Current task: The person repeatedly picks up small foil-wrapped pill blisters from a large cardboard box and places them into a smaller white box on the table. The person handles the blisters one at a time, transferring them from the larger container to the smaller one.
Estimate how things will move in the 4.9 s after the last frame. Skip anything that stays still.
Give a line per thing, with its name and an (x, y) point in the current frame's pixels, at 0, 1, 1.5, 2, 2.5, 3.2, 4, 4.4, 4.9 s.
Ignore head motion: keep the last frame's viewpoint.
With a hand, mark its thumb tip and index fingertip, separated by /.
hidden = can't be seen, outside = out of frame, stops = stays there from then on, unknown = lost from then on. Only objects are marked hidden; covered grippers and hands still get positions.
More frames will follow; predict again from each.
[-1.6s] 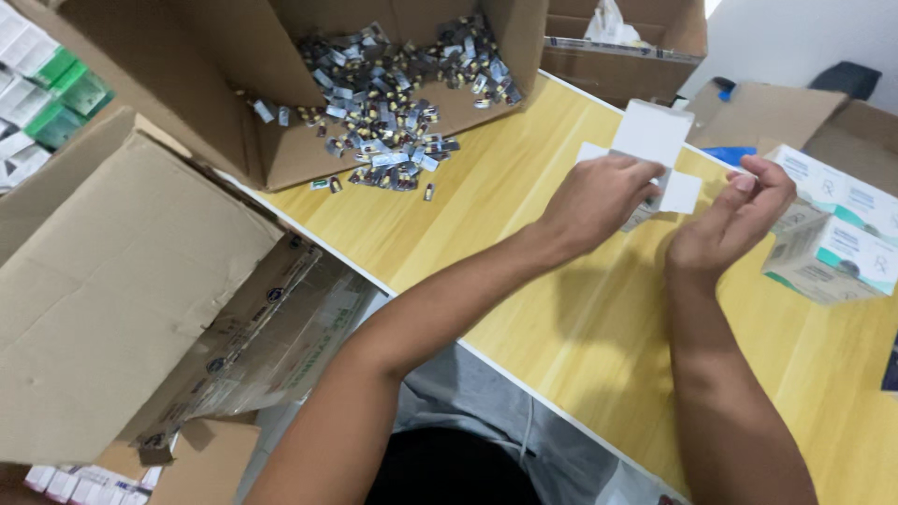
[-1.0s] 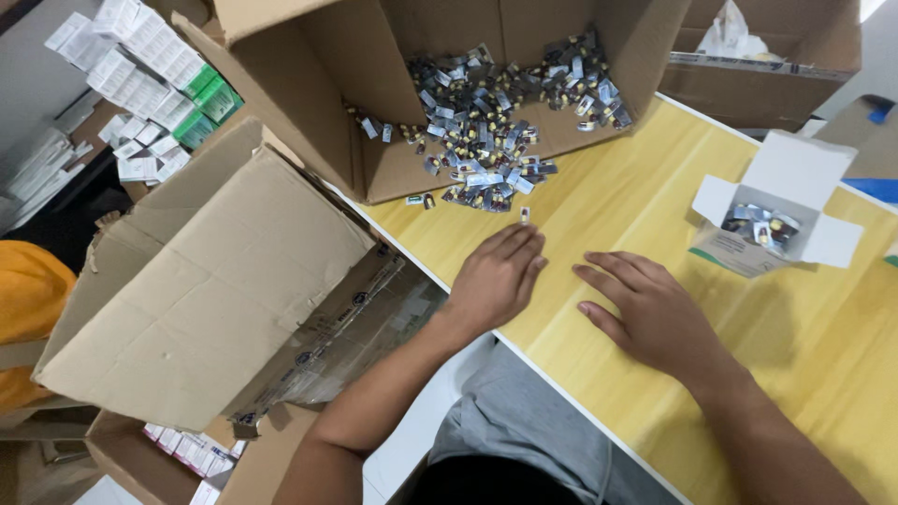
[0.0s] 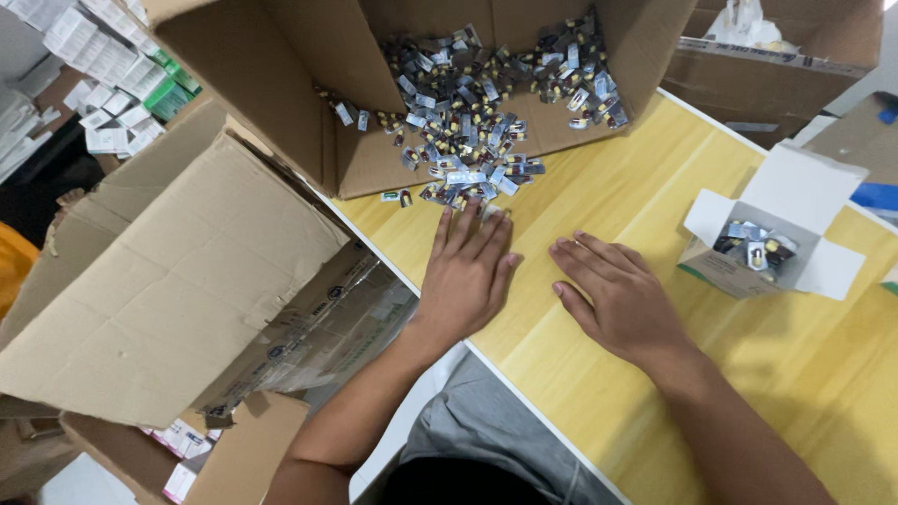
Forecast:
first bunch of foil pill blisters: hidden hidden (502, 247) (559, 291) (570, 291) (580, 294) (575, 265) (578, 277) (577, 276)
single foil pill blister: (566, 261) (599, 277) (592, 273) (588, 283) (594, 279) hidden hidden hidden hidden
left hand: (515, 256)/(506, 219) (495, 235)/(492, 218) (499, 258)/(491, 258) (546, 299)/(543, 277) (543, 292)/(542, 281) (528, 284)/(524, 278) (557, 282)/(552, 269) (465, 230)/(460, 210) (471, 234)/(467, 226)
right hand: (559, 290)/(556, 253) (582, 282)/(581, 253) (579, 284)/(578, 254) (562, 312)/(562, 261) (578, 322)/(582, 245) (569, 299)/(568, 279) (578, 280)/(591, 250) (578, 293)/(588, 250) (578, 288)/(586, 254)

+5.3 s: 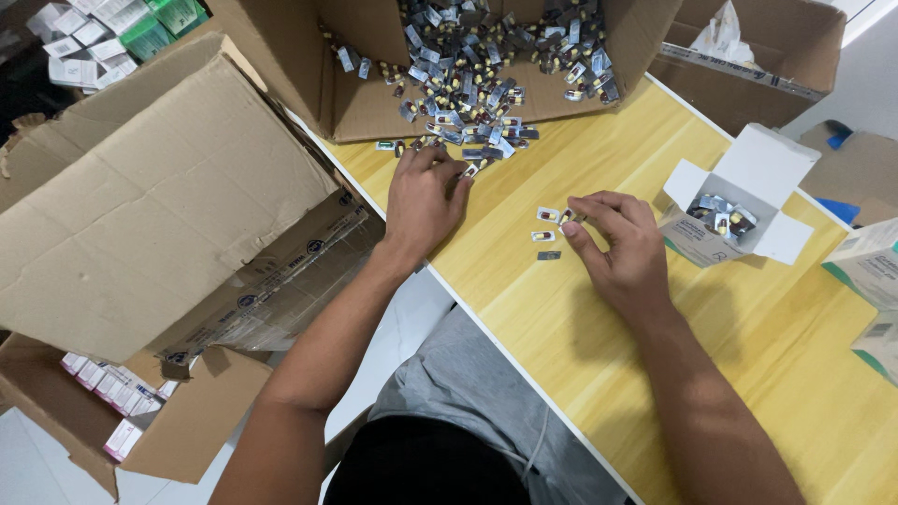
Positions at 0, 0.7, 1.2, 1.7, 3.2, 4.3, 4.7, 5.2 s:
first bunch of foil pill blisters: (557, 226) (544, 235) (557, 226) (555, 240) (545, 234) (577, 211) (563, 225) (558, 226)
single foil pill blister: (471, 170) (493, 213) (493, 213) (495, 214) (499, 220) (497, 217) (533, 234) (533, 234)
left hand: (465, 181)/(462, 168) (491, 223)/(489, 205) (492, 223)/(487, 206) (495, 223)/(490, 205) (497, 229)/(499, 209) (497, 226)/(495, 208) (478, 203)/(478, 180) (477, 202)/(485, 197)
right hand: (566, 225)/(573, 202) (530, 269)/(545, 206) (537, 258)/(571, 200) (544, 256)/(551, 224) (578, 239)/(586, 227) (559, 233)/(557, 210) (553, 238)/(567, 191) (546, 245)/(572, 188)

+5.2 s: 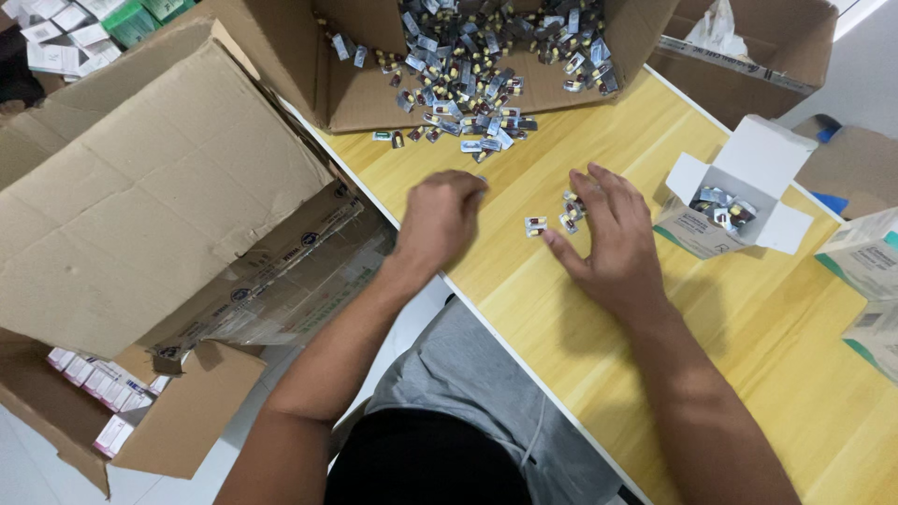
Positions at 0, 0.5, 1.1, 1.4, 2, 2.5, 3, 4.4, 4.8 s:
first bunch of foil pill blisters: (561, 216) (559, 219) (563, 230) (644, 191) hidden hidden hidden hidden hidden
left hand: (478, 191)/(486, 187) (541, 246)/(540, 183) (554, 233)/(560, 215) (646, 206)/(646, 176) (652, 191)/(664, 150) (558, 251)/(568, 247) (570, 196)/(570, 194) (496, 206)/(491, 177) (544, 252)/(547, 211)
right hand: (549, 234)/(575, 177) (553, 245)/(585, 186) (567, 240)/(569, 220) (649, 200)/(657, 182) (679, 195)/(684, 175) (693, 212)/(694, 203) (772, 195)/(780, 179) (572, 226)/(573, 198) (555, 244)/(551, 201)

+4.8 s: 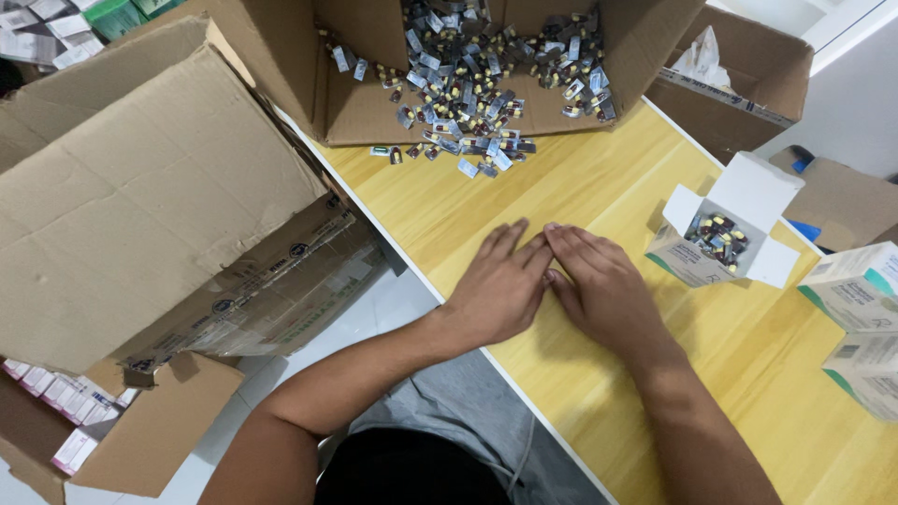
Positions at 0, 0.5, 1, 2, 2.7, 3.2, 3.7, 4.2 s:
left hand: (540, 280)/(543, 240) (493, 224)/(499, 188) (531, 257)/(542, 203) (506, 184)/(510, 168) (544, 240)/(543, 229) (519, 168)/(518, 163) (540, 227)/(540, 219) (534, 152)/(534, 149)

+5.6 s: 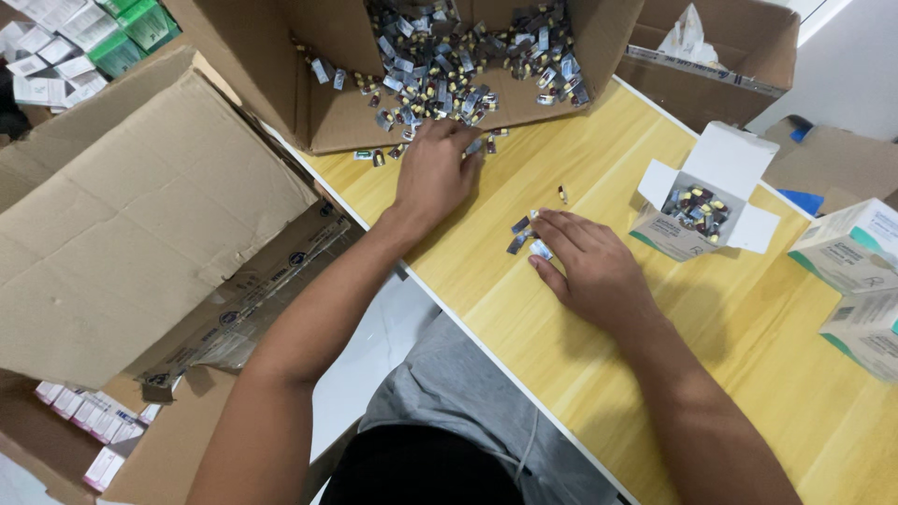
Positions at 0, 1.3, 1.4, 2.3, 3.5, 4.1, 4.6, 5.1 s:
second bunch of foil pill blisters: (530, 237) (540, 237) (537, 237) (539, 245) (534, 250) (536, 239) (538, 251) (545, 251)
left hand: (477, 159)/(478, 137) (508, 246)/(517, 193) (512, 262)/(517, 197) (534, 252)/(539, 232) (530, 254)/(535, 237) (531, 244)/(532, 225) (518, 265)/(538, 232) (513, 263)/(531, 215)
right hand: (533, 259)/(535, 222) (531, 271)/(566, 194) (530, 270)/(557, 206) (543, 253)/(548, 238) (546, 260)/(549, 241) (548, 248)/(554, 232) (532, 282)/(547, 229) (536, 271)/(550, 241)

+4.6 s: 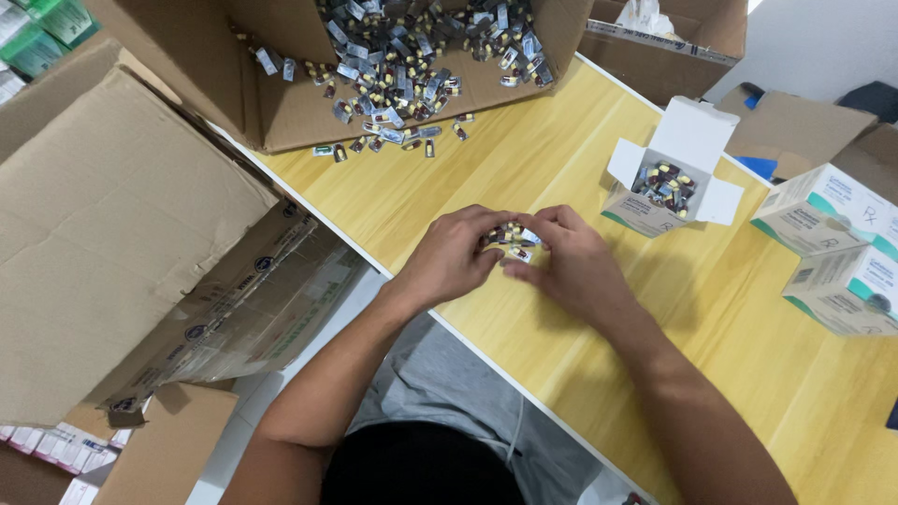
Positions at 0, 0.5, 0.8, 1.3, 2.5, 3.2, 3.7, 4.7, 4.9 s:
second bunch of foil pill blisters: (512, 238) (517, 238) (527, 242) (522, 240) (548, 214) (659, 190) stops
left hand: (493, 254)/(510, 219) (488, 252)/(502, 203) (501, 260)/(517, 206) (507, 248)/(514, 222) (552, 213)/(553, 197) (633, 132)/(663, 94) (554, 116)/(565, 88) (563, 161)/(571, 142) (490, 158)/(498, 135)
right hand: (509, 270)/(519, 215) (512, 259)/(523, 227) (517, 257)/(520, 223) (515, 253)/(523, 233) (549, 222)/(558, 198) (676, 178)/(684, 164) (560, 266)/(545, 243) (561, 227)/(558, 191) (534, 237)/(531, 197)

